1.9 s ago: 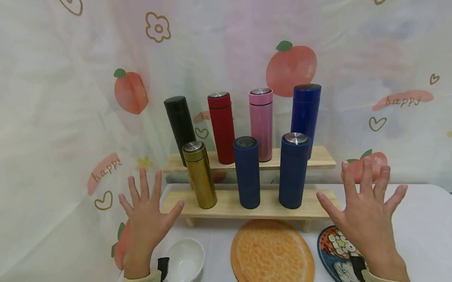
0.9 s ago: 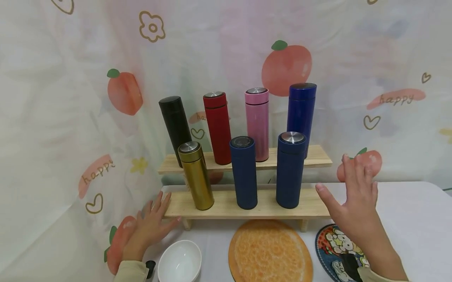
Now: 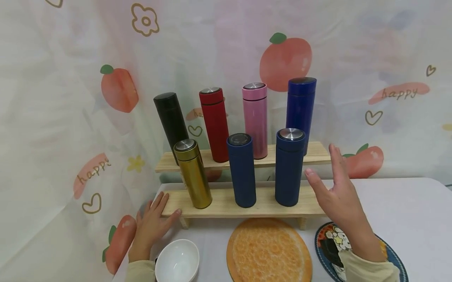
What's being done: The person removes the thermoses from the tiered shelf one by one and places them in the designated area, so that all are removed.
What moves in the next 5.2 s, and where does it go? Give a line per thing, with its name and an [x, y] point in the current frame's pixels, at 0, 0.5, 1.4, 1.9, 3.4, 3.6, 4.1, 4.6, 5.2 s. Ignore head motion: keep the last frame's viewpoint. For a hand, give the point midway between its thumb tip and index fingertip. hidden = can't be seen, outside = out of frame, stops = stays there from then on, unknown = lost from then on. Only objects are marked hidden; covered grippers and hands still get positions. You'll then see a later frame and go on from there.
navy thermos with silver top: [289, 168] [289, 168] [288, 168] [289, 168] [290, 168] [297, 166] [330, 161] [354, 158] [365, 163]

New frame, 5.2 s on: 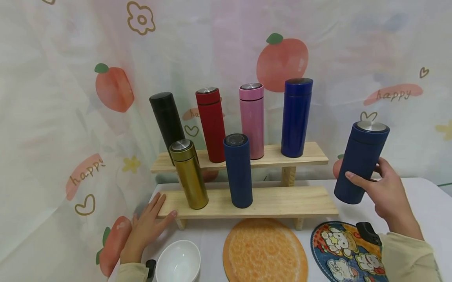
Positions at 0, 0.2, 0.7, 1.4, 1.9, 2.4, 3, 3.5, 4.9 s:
navy thermos with silver top: [361, 163] [355, 168] [348, 174] [347, 173] [346, 171] [344, 167] stops
right hand: [366, 162] [360, 166] [353, 171] [352, 174] [352, 183] [351, 185] [365, 171] [393, 141] [265, 175]

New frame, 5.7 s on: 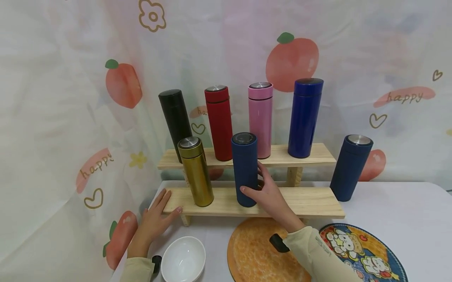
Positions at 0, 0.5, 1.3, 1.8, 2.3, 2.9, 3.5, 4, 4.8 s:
navy thermos with dark top: [245, 170] [249, 171] [292, 169] [322, 168] [350, 171] [380, 174] [405, 180] [413, 179] [392, 172]
right hand: [257, 172] [259, 172] [301, 171] [328, 171] [353, 173] [383, 175] [406, 180] [414, 179] [399, 174]

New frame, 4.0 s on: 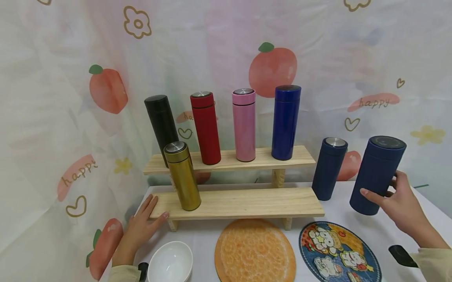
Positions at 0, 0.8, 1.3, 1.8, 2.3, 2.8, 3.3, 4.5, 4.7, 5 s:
navy thermos with dark top: [376, 175] [360, 170] [355, 169] [354, 167] stops
right hand: [383, 176] [371, 173] [365, 172] [365, 171] [381, 154] [376, 140] [338, 137] [249, 147] [240, 148] [232, 152]

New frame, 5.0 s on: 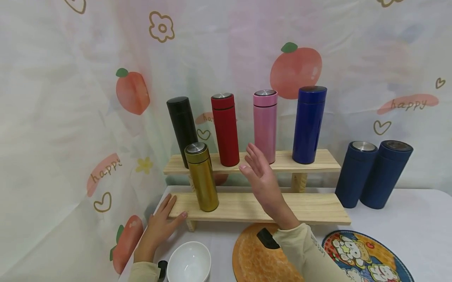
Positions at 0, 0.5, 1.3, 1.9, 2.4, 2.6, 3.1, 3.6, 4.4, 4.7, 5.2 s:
gold thermos: [202, 177] [202, 177] [202, 177] [202, 174] [202, 174] [202, 174] [202, 177] [219, 174] [245, 172] [260, 172] [281, 173]
right hand: [253, 154] [240, 161] [230, 166] [216, 169] [212, 170] [210, 170] [210, 171] [227, 169] [253, 168] [269, 168] [291, 169]

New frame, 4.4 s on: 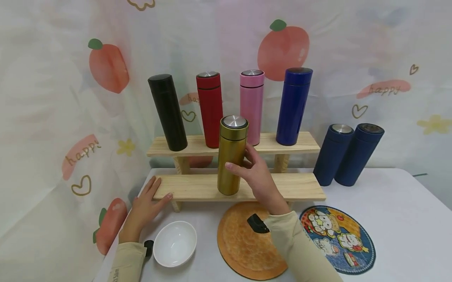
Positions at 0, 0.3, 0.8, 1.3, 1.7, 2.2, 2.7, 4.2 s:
gold thermos: [231, 155] [246, 155] [266, 156] [288, 155] [301, 155] [327, 153] [341, 153] [396, 169]
right hand: [239, 152] [254, 151] [276, 152] [297, 150] [309, 149] [335, 146] [349, 147] [404, 163]

